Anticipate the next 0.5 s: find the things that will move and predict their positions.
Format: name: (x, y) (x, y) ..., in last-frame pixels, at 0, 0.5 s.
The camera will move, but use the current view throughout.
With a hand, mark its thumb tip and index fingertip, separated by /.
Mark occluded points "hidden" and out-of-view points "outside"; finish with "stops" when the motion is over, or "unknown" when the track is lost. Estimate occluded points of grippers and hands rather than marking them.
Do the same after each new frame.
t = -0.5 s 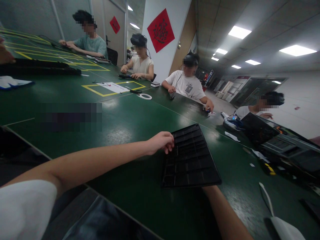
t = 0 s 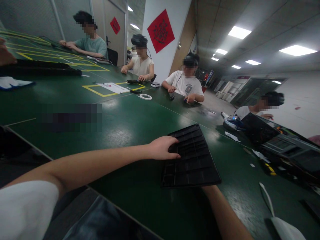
black plastic compartment tray: (189, 157) (179, 142)
left hand: (180, 158)/(179, 144) (171, 143)/(166, 138)

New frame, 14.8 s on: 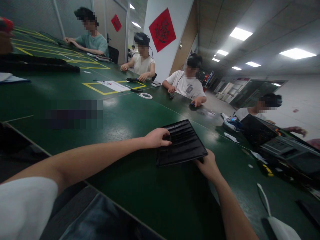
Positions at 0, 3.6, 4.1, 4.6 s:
black plastic compartment tray: (180, 143) (188, 157) (188, 157) (176, 135)
small rounded black device: (201, 159) hidden hidden (201, 151)
left hand: (172, 144)/(170, 138) (176, 148)/(172, 150) (178, 153)/(177, 146) (167, 136)/(162, 133)

